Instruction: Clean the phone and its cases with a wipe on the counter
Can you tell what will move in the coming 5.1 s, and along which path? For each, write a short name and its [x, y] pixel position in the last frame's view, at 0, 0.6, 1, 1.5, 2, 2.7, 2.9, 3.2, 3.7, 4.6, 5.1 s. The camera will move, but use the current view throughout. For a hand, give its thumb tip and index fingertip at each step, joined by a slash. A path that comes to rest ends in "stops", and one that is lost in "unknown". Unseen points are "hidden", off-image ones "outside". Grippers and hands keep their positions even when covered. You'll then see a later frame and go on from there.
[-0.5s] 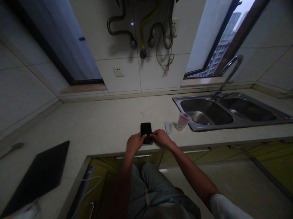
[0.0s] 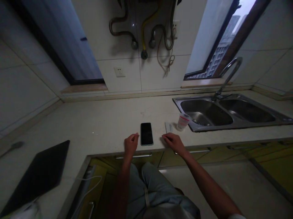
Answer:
left hand: [138, 134]/[139, 139] [138, 134]/[136, 142] [138, 134]/[137, 141] [137, 135]/[137, 141] [136, 135]/[136, 141] [137, 135]/[138, 141] [137, 135]/[137, 141] [143, 134]/[138, 133] [153, 132]/[144, 121] [152, 134]/[139, 125] [151, 134]/[140, 126]
right hand: [163, 137]/[161, 139] [170, 137]/[169, 139] [170, 137]/[169, 140] [170, 138]/[168, 141] [169, 139]/[168, 143] [177, 137]/[174, 135] [184, 135]/[183, 140] [177, 133]/[182, 143] [162, 135]/[162, 138] [160, 139]/[159, 141] [160, 139]/[159, 141]

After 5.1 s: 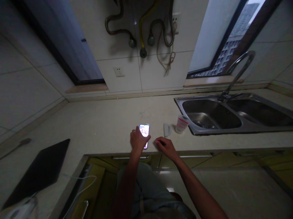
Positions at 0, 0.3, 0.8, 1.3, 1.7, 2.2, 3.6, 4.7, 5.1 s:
white smartphone: [144, 134] [144, 134] [144, 134] [145, 135] [145, 135] [145, 128] [141, 135] [138, 136] [137, 135]
teal phone case: hidden hidden [148, 134] [150, 134] [150, 134] [150, 127] [157, 126] [153, 133] [154, 133]
left hand: [148, 135]/[138, 127] [149, 134]/[140, 128] [149, 129]/[139, 127] [142, 130]/[140, 129] [141, 131]/[140, 131] [156, 138]/[141, 127] [141, 132]/[142, 131] [137, 134]/[136, 133] [136, 134]/[133, 133]
right hand: [156, 142]/[155, 144] [155, 141]/[154, 142] [153, 147]/[151, 142] [154, 150]/[152, 146] [154, 149]/[150, 145] [154, 144]/[153, 140] [161, 134]/[160, 130] [158, 140]/[158, 133] [158, 140]/[158, 133]

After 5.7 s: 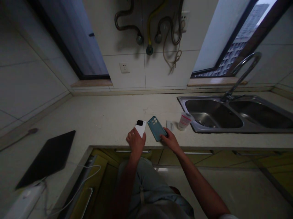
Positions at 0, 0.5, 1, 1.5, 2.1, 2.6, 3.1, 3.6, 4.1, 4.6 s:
small white wipe: [170, 125] [170, 125] [170, 125] [170, 125] [173, 130] [172, 136] [173, 134] [176, 137] stops
clear bottle with pink label: [185, 121] [185, 121] [185, 121] [186, 122] [185, 122] [188, 123] [186, 122] [186, 127] stops
left hand: [143, 133]/[135, 128] [142, 133]/[135, 128] [161, 140]/[159, 135] [174, 136]/[171, 127] [171, 133]/[172, 133] [167, 129]/[171, 128] [177, 126]/[174, 124] [174, 123]/[175, 126] [169, 124]/[174, 126] [170, 124]/[173, 125]
right hand: [161, 136]/[161, 129] [161, 137]/[164, 130] [163, 142]/[161, 133] [186, 130]/[187, 124] [182, 125]/[191, 117] [182, 125]/[184, 123] [182, 124]/[179, 122] [187, 127]/[180, 124] [188, 124]/[184, 124] [187, 125]/[185, 123]

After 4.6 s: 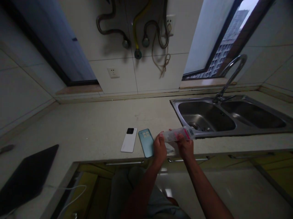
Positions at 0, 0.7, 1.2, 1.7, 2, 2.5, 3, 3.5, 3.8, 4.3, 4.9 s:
small white wipe: [169, 148] [165, 149] [158, 136] [160, 144] [160, 144] [158, 144] [156, 141] [157, 137] [154, 143] [158, 147] [159, 148]
clear bottle with pink label: [177, 135] [176, 134] [184, 131] [176, 134] [172, 134] [176, 134] [181, 132] [181, 128] [187, 129] [182, 128] [176, 131]
left hand: [161, 133]/[165, 133] [158, 134]/[163, 135] [155, 137]/[153, 134] [155, 136]/[159, 133] [156, 137]/[160, 133] [154, 137]/[157, 133] [152, 137]/[154, 133] [152, 133]/[154, 130] [153, 131]/[157, 131] [162, 131]/[166, 133] [163, 132]/[163, 133]
right hand: [179, 134]/[177, 131] [182, 129]/[181, 129] [186, 130]/[185, 126] [172, 136]/[173, 129] [167, 136]/[168, 130] [174, 135]/[175, 129] [177, 133]/[178, 128] [175, 130]/[178, 124] [193, 128]/[188, 123] [185, 124]/[184, 121] [172, 132]/[175, 126]

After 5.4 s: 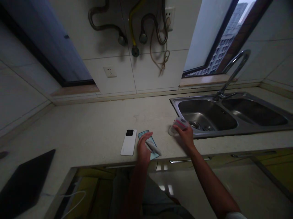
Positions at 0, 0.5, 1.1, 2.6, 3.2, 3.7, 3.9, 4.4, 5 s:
teal phone case: [147, 142] [147, 142] [147, 142] hidden [148, 139] [150, 141] [150, 141] [151, 135] [150, 142]
small white wipe: [153, 147] [156, 147] [158, 154] [153, 128] [147, 144] [152, 146] [152, 137] [152, 133] [151, 154]
left hand: [148, 136]/[148, 134] [149, 140]/[150, 136] [153, 144]/[151, 139] unknown
right hand: [174, 126]/[177, 121] [173, 131]/[178, 123] [160, 149]/[159, 147] [156, 133]/[154, 131] [147, 161]/[141, 152] [153, 167]/[151, 152] [148, 157]/[149, 141] [142, 148]/[143, 133] [149, 173]/[145, 163]

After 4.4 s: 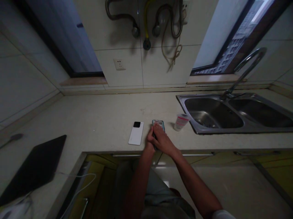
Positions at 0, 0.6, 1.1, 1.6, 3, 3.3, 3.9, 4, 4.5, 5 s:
teal phone case: [158, 128] [157, 134] [158, 134] [160, 138] [151, 135] [155, 135] [160, 141] [156, 142] [155, 137] [158, 146]
small white wipe: [160, 125] [159, 144] [158, 140] [164, 122] [156, 145] [167, 142] [156, 131] [157, 133] [158, 138] hidden
left hand: [153, 126]/[158, 124] [149, 127]/[157, 125] [153, 127]/[163, 127] [157, 128]/[164, 128] [146, 126]/[153, 127] [152, 126]/[154, 127] [153, 125]/[159, 125] [149, 124]/[158, 124] [145, 126]/[156, 125] [150, 125]/[157, 124]
right hand: [150, 138]/[151, 124] [157, 160]/[153, 151] [159, 145]/[160, 144] [168, 123]/[166, 121] [160, 153]/[155, 151] [168, 145]/[167, 147] [160, 129]/[158, 127] [154, 133]/[151, 128] [159, 151]/[156, 141] [149, 134]/[148, 125]

